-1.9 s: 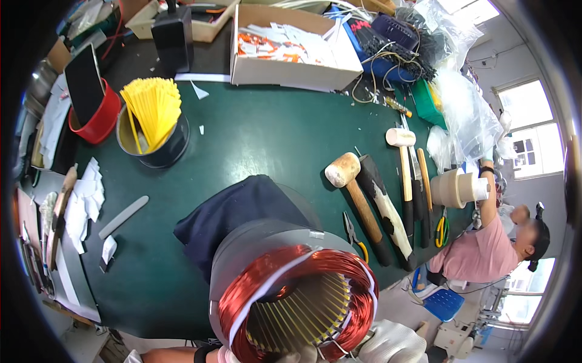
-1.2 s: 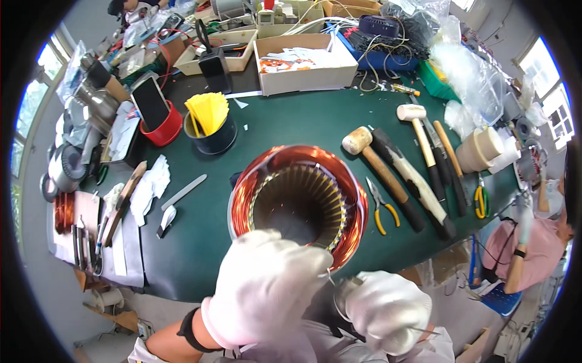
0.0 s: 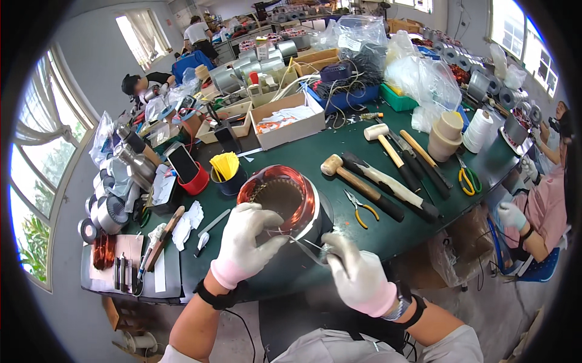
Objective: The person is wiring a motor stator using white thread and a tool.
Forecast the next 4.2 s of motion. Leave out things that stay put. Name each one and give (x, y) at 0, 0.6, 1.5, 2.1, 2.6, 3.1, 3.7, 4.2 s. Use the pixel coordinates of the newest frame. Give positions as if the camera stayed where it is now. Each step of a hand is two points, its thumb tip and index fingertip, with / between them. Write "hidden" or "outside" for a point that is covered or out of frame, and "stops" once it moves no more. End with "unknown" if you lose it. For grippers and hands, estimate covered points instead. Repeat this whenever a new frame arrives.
motor stator with copper windings: (282, 205) (286, 202) (275, 207) (270, 212) (277, 206) (279, 206) (272, 206) (264, 205)
white lacing thread: (307, 246) (302, 239) (323, 242) (336, 265) (369, 245) (345, 263) (337, 271) (311, 242)
thin metal lacing needle: (311, 243) (285, 210) hidden hidden hidden hidden hidden hidden
left hand: (281, 239)/(278, 224) (284, 239)/(280, 197) (286, 235)/(285, 213) (290, 239)/(292, 220) (296, 236)/(295, 217) (295, 235)/(297, 217) (289, 238)/(290, 222) (286, 240)/(284, 224)
right hand: (327, 256)/(326, 237) (305, 245)/(308, 214) (393, 296)/(372, 290) (436, 279)/(435, 276) (462, 299)/(463, 299) (404, 251)/(399, 240) (386, 299)/(379, 292) (291, 220)/(282, 218)

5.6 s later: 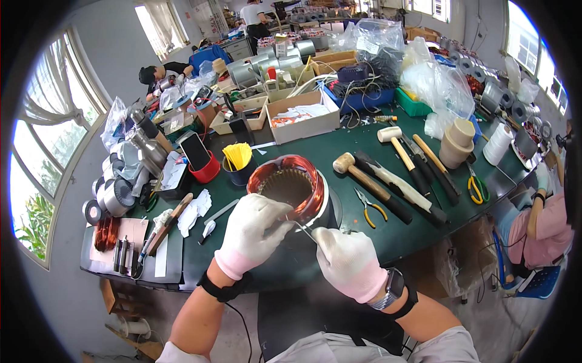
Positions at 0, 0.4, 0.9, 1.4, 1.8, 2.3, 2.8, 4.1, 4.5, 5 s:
motor stator with copper windings: (288, 193) (289, 190) (285, 187) (288, 192) (283, 196) (286, 192) (289, 192) (308, 223) (314, 228) (291, 200)
white lacing thread: (306, 231) (298, 230) (306, 228) (319, 233) (340, 253) (334, 259) (358, 237) (354, 265) (348, 260) (327, 250)
left hand: (285, 225)/(287, 210) (286, 225)/(293, 202) (286, 221)/(289, 177) (293, 224)/(296, 198) (293, 226)/(296, 209) (296, 226)/(299, 210) (304, 227)/(308, 210) (318, 254)/(321, 239) (322, 261)/(323, 243) (303, 240)/(315, 230)
right hand: (319, 240)/(318, 237) (303, 243)/(310, 234) (310, 229)/(306, 216) (329, 254)/(328, 221) (423, 304)/(415, 308) (444, 275)/(444, 270) (457, 293)/(457, 291) (406, 248)/(398, 239) (378, 254)/(367, 249) (333, 274)/(321, 270)

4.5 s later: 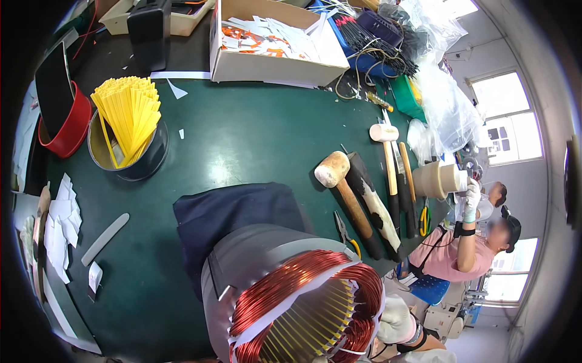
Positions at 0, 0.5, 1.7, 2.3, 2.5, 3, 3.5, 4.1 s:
motor stator with copper windings: (291, 299) (281, 297) (285, 307) (299, 314) (286, 306) (272, 299) (326, 339) (292, 320)
white lacing thread: (353, 352) outside outside (294, 340) (288, 337) (326, 347) (338, 360) (324, 342)
thin metal lacing needle: hidden outside (287, 316) hidden hidden hidden hidden hidden
left hand: outside/(344, 361) (304, 351)/(328, 343) (261, 337)/(274, 334) (273, 341)/(299, 337) (271, 339)/(291, 320) (278, 334)/(288, 309) (276, 336)/outside (272, 331)/(309, 338)
right hand: (361, 319)/(349, 312) outside outside (299, 344)/(303, 338) (290, 346)/(298, 334) (397, 261)/(459, 212) outside/(366, 359) (344, 352)/(342, 338)

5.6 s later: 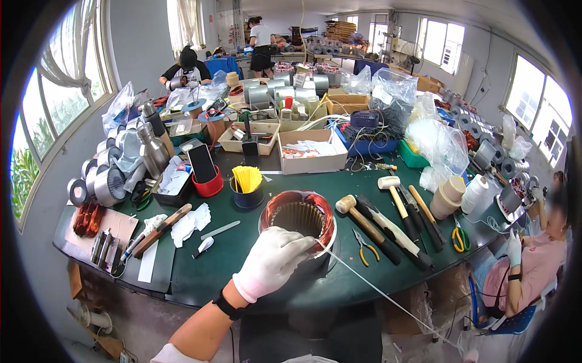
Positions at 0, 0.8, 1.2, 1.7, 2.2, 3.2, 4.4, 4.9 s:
white lacing thread: (373, 286) (336, 272) (322, 269) (318, 265) (321, 263) (304, 257) (332, 255) (355, 277)
thin metal lacing needle: hidden hidden (364, 270) (328, 252) (298, 236) hidden hidden hidden
left hand: (302, 258)/(314, 243) (306, 258)/(324, 242) (308, 263)/(325, 247) (309, 265)/(320, 246) (293, 250)/(295, 232) (295, 255)/(303, 236) (309, 256)/(318, 229) (311, 255)/(322, 233)
right hand: (460, 341)/(462, 339) (345, 292)/(333, 288) (344, 275)/(329, 281) (330, 278)/(323, 289) (349, 286)/(350, 278) (311, 268)/(316, 255) (346, 271)/(343, 262) (425, 350)/(425, 351)

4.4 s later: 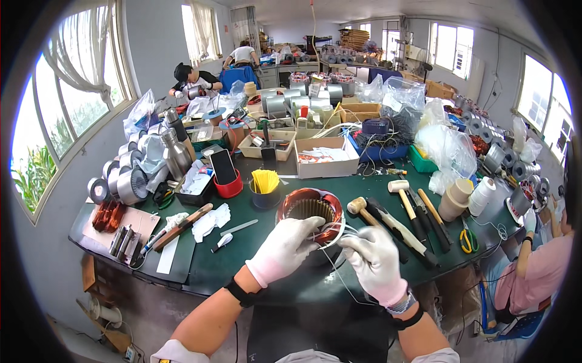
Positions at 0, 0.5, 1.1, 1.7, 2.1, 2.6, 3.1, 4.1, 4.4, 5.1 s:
white lacing thread: (334, 245) (365, 276) (318, 252) (376, 301) (329, 266) (315, 269) (330, 262) (328, 271) (322, 268) (312, 248)
left hand: (315, 248)/(322, 222) (317, 248)/(326, 226) (311, 246)/(315, 230) (323, 246)/(328, 221) (312, 250)/(324, 231) (316, 254)/(323, 231) (315, 253)/(322, 229) (294, 236)/(311, 220) (291, 237)/(307, 223) (295, 240)/(307, 211)
right hand: (346, 259)/(342, 250) (435, 354)/(435, 355) (336, 308)/(329, 299) (458, 358)/(459, 358) (341, 274)/(333, 271) (358, 258)/(345, 268) (342, 266)/(334, 268) (345, 230)/(344, 224) (326, 227)/(324, 220) (326, 257)/(328, 251)

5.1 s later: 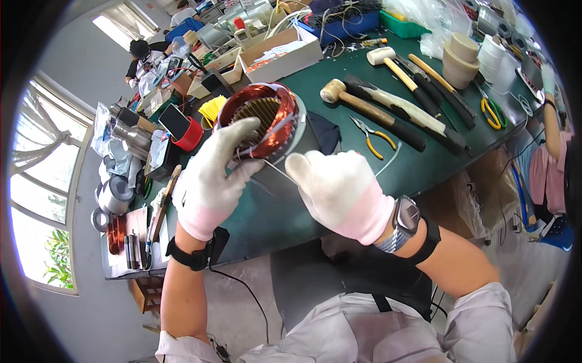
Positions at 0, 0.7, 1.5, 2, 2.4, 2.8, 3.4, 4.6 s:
motor stator with copper windings: (266, 132) (247, 130) (254, 135) (247, 141) (253, 138) (244, 140) (259, 130) (260, 125)
white lacing thread: (277, 170) (291, 192) (320, 188) (349, 207) (349, 188) (399, 188) (312, 161) (316, 160)
left hand: (255, 167)/(250, 122) (257, 165)/(233, 102) (263, 171)/(258, 133) (277, 169)/(265, 132) (278, 170)/(273, 139) (264, 176)/(256, 143) (278, 170)/(282, 136) (263, 163)/(267, 132)
right hand: (302, 176)/(300, 166) (263, 139)/(257, 128) (443, 203)/(406, 203) (478, 218)/(477, 214) (413, 212)/(407, 204) (519, 257)/(521, 252) (306, 173)/(297, 178) (312, 139)/(303, 127)

